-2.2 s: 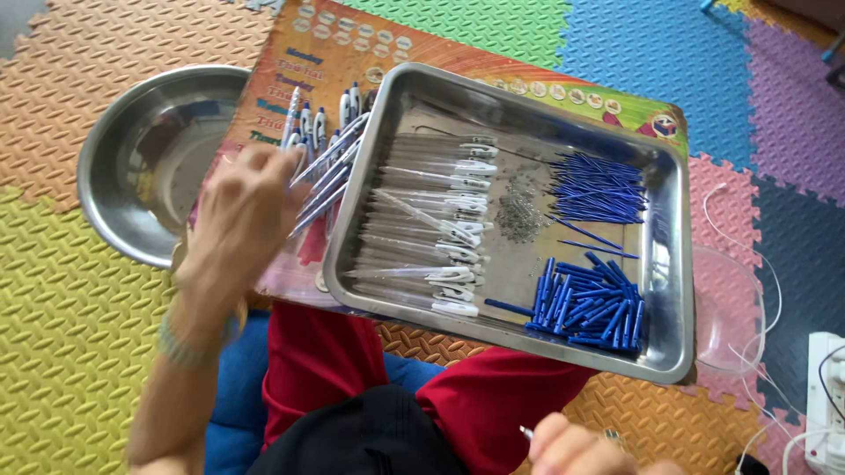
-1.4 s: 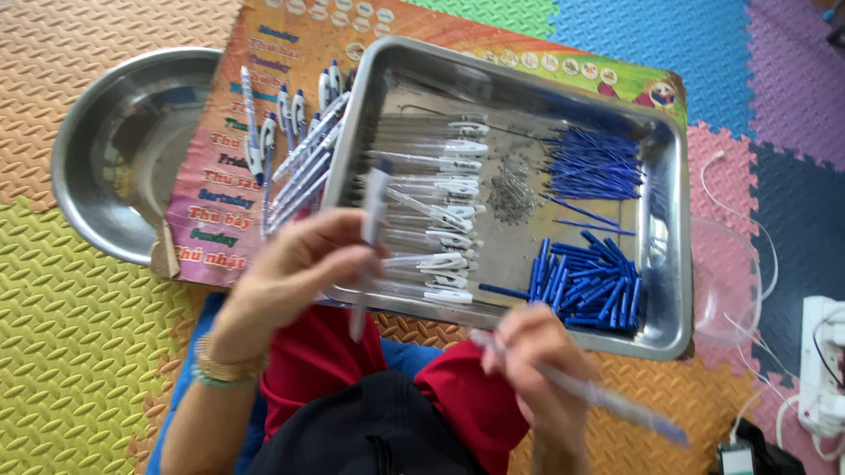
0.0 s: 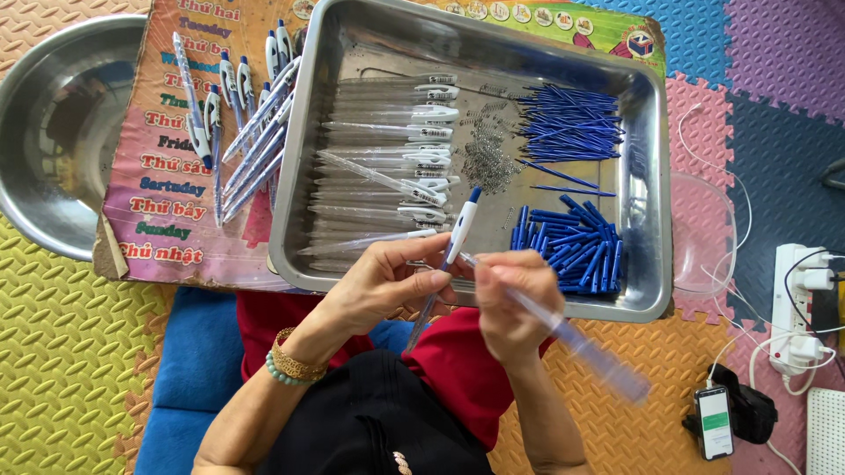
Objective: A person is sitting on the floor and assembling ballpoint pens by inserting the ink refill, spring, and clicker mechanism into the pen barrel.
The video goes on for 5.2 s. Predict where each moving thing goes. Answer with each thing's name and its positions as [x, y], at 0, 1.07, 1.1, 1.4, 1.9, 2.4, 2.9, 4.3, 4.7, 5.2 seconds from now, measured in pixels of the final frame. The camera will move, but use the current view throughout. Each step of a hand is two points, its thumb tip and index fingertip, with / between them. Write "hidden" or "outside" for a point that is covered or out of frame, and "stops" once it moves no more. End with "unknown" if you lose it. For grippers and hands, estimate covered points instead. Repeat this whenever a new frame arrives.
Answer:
clear pen with blue end: [554, 323] [654, 166] [661, 162] [668, 167] [599, 197] [545, 191] [613, 171] [505, 197] [507, 199] [525, 168]
clear pen with white clip: [444, 267] [458, 277] [455, 280] [443, 275] [456, 248] [469, 161] [450, 142] [392, 159] [394, 177] [386, 170]
blue clicker tube: [474, 197] [551, 215] [560, 210] [592, 208] hidden hidden hidden hidden hidden hidden
thin blue ink refill: hidden hidden hidden hidden hidden [509, 206] [547, 187] [567, 173] [567, 173] hidden
left hand: [446, 279]/[459, 236] [465, 280]/[491, 251] [461, 282]/[487, 253] [444, 278]/[471, 251] [461, 255]/[481, 234] [482, 185]/[476, 194] [444, 148]/[450, 135] [400, 167]/[407, 163] [397, 194]/[402, 178] [221, 106]/[210, 79]
right hand: [477, 267]/[493, 279] [606, 175]/[572, 191] [614, 173]/[583, 188] [623, 178]/[605, 189] [566, 223]/[551, 217] [524, 201]/[514, 202] [577, 188]/[574, 186] [500, 211]/[501, 205] [508, 214]/[509, 206] [523, 187]/[528, 173]

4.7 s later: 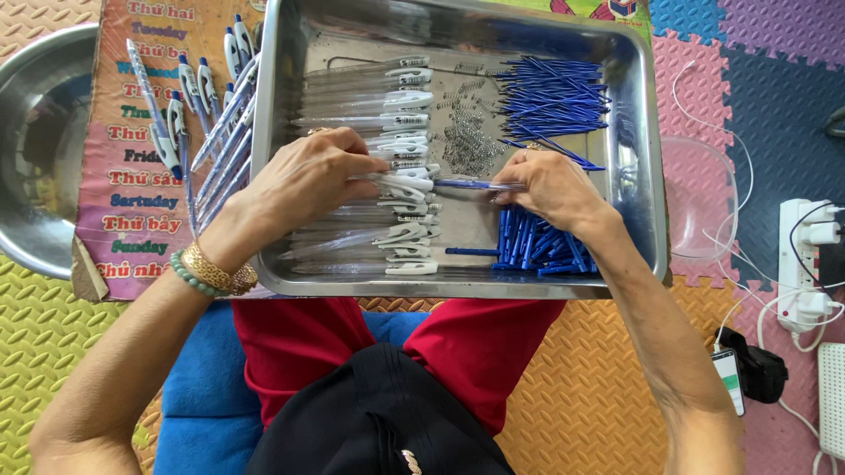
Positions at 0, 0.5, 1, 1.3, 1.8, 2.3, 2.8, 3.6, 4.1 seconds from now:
clear pen with blue end: [491, 186] [507, 153] [654, 228] [604, 256] [473, 250] [626, 264] [579, 283] [570, 290] [537, 332]
clear pen with white clip: [153, 108] [153, 108] [157, 113] [173, 113] [403, 249] [426, 249] [433, 255] stops
blue clicker tube: hidden hidden hidden hidden [377, 244] [457, 185] [444, 179] [449, 185] [452, 184]
left hand: [374, 193]/[378, 175] [181, 120]/[166, 92] [162, 136]/[158, 142] [182, 161]/[181, 104] [390, 227]/[444, 232] [434, 238]/[459, 214] [426, 222]/[460, 212] [433, 230]/[464, 220] [441, 230]/[465, 215]
right hand: [493, 201]/[493, 193] [505, 173]/[510, 158] [602, 228]/[579, 235] [555, 246]/[547, 231] [455, 249]/[445, 237] [622, 266]/[542, 262] [474, 257]/[495, 255] [465, 257]/[488, 257] [450, 266]/[466, 276]

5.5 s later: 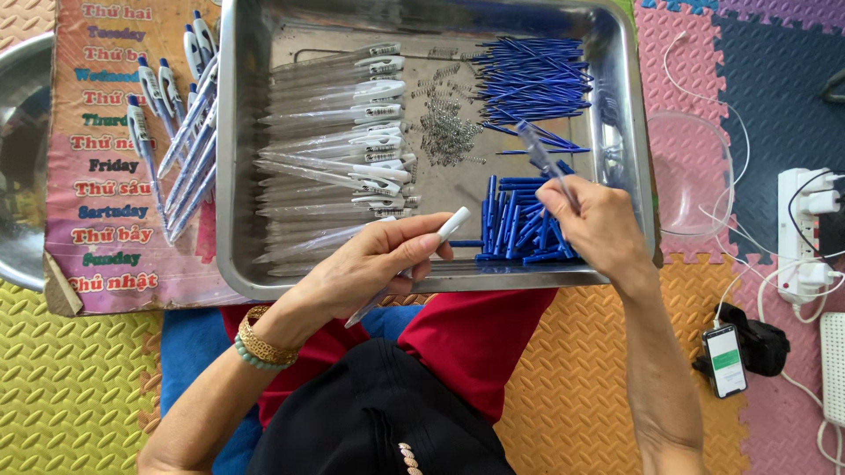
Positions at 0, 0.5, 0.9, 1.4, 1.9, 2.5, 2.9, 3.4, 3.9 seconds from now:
clear pen with blue end: [552, 172] [515, 166] [518, 166] [583, 147] [562, 153] [581, 97] [515, 135] [565, 105] [673, 139]
clear pen with white clip: [409, 267] [422, 213] [384, 132] [333, 135] [347, 160] [338, 156] stops
clear pen with white clip: [148, 162] [148, 162] [148, 162] [148, 162] [148, 162] [148, 162] [148, 162] [147, 166] [168, 120]
thin blue ink refill: hidden hidden [478, 190] [513, 167] [493, 177] [534, 123] hidden hidden hidden
left hand: [432, 241]/[456, 221] [442, 214]/[444, 216] [440, 159]/[436, 170] [363, 124]/[359, 155] [434, 184]/[434, 175] [404, 125]/[415, 106] [154, 127]/[138, 101] [152, 148]/[137, 154] [190, 147]/[196, 124]
right hand: [544, 191]/[544, 198] [495, 182]/[466, 192] [492, 185]/[480, 190] [553, 170]/[549, 180] [536, 177]/[534, 180] [577, 117]/[588, 130] [522, 146]/[528, 153] [554, 123]/[564, 131] [637, 153]/[587, 171]

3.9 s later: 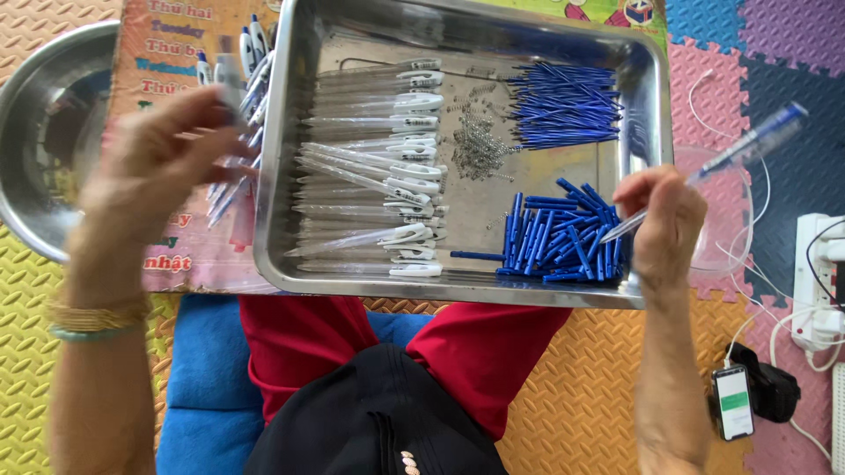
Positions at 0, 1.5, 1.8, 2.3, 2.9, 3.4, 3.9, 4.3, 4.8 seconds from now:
clear pen with blue end: [704, 172] [574, 300] [581, 311] [501, 370] [607, 253] [661, 202] [655, 206] [653, 212] [610, 197]
clear pen with white clip: [231, 112] [445, 265] [451, 276] [458, 268] [455, 291] [455, 298] [456, 314] [449, 325] [442, 327]
blue clicker tube: hidden [479, 197] [490, 212] [491, 205] [515, 236] [543, 230] [543, 243] [553, 244] hidden
left hand: [243, 139]/[250, 118] [442, 243]/[474, 237] [450, 255]/[479, 244] [454, 257]/[474, 233] [463, 273]/[498, 250] [468, 280]/[502, 254] [478, 298]/[513, 268] stops
right hand: [668, 181]/[615, 195] [484, 269]/[503, 271] [489, 276]/[510, 282] [463, 294]/[480, 297] [529, 231]/[506, 220] [599, 196]/[576, 203] [592, 205]/[579, 210] [601, 207]/[585, 212] [584, 204]/[582, 221]

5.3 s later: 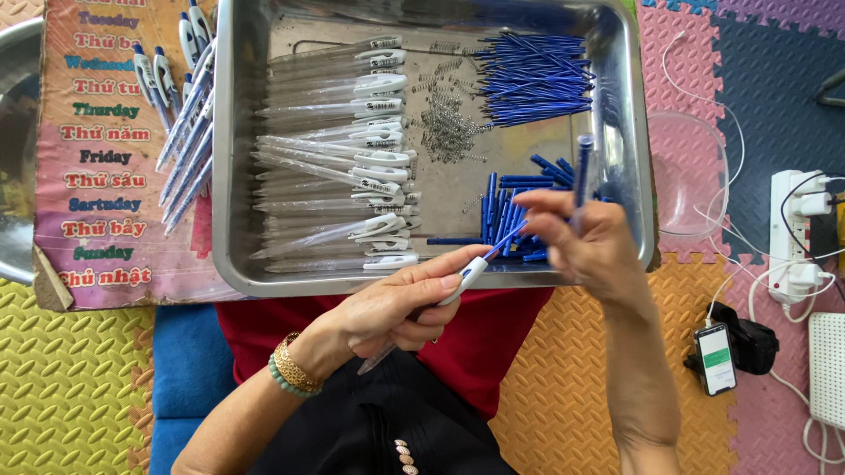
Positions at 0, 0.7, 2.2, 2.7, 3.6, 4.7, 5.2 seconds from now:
clear pen with blue end: [581, 191] [594, 168] [666, 61] [627, 62] [469, 184] [463, 144] [548, 139]
clear pen with white clip: [424, 314] [423, 315] [406, 207] [422, 139] [329, 203] hidden hidden
clear pen with white clip: hidden hidden hidden hidden hidden [193, 134] [208, 147]
thin blue ink refill: [502, 244] [505, 238] [548, 126] [541, 94] hidden hidden hidden
left hand: [453, 279]/[487, 244] [449, 279]/[484, 243] [442, 204]/[430, 211] [430, 119]/[445, 137] [365, 229]/[366, 216] [207, 139]/[191, 120] [253, 191]/[245, 107]
right hand: [531, 219]/[518, 202] [543, 199]/[530, 201] [616, 86]/[600, 111] [598, 66]/[593, 77] [472, 209]/[472, 190] [460, 169]/[471, 157] [516, 163]/[502, 178]

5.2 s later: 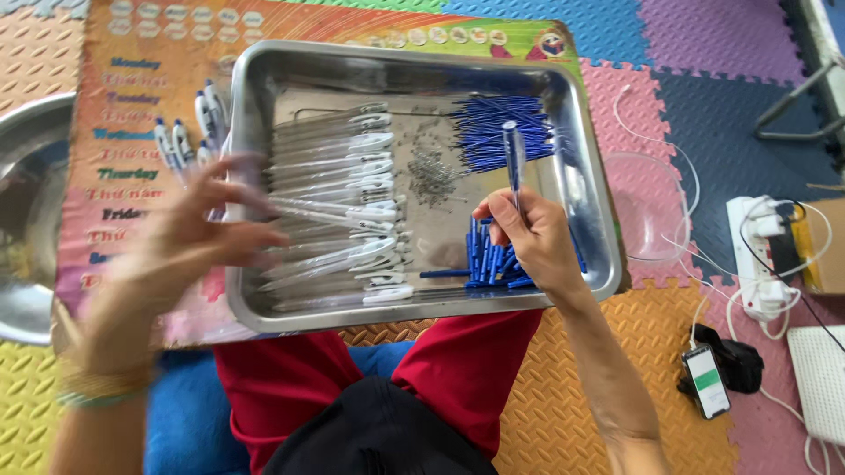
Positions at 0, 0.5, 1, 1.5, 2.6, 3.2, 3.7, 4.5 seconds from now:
clear pen with blue end: [515, 178] [479, 153] [559, 190] [538, 257] [518, 314] [575, 218] [577, 179] [550, 206]
clear pen with white clip: [224, 198] [424, 250] [415, 249] [413, 261] [423, 260] [424, 284] stops
blue clicker tube: hidden [460, 184] [448, 181] [443, 194] [446, 194] [475, 225] [492, 217] hidden
left hand: [263, 233]/[257, 163] [419, 262]/[434, 230] [415, 243]/[433, 215] [409, 235]/[442, 224] [422, 246]/[443, 224] [434, 258]/[463, 245] [441, 261]/[469, 246] [444, 268]/[471, 255]
right hand: [490, 200]/[479, 213] [458, 189]/[432, 185] [546, 180]/[487, 199] [454, 251]/[468, 249] [442, 261]/[450, 266] [480, 214]/[463, 217] [519, 184]/[503, 199] [537, 215]/[538, 230]

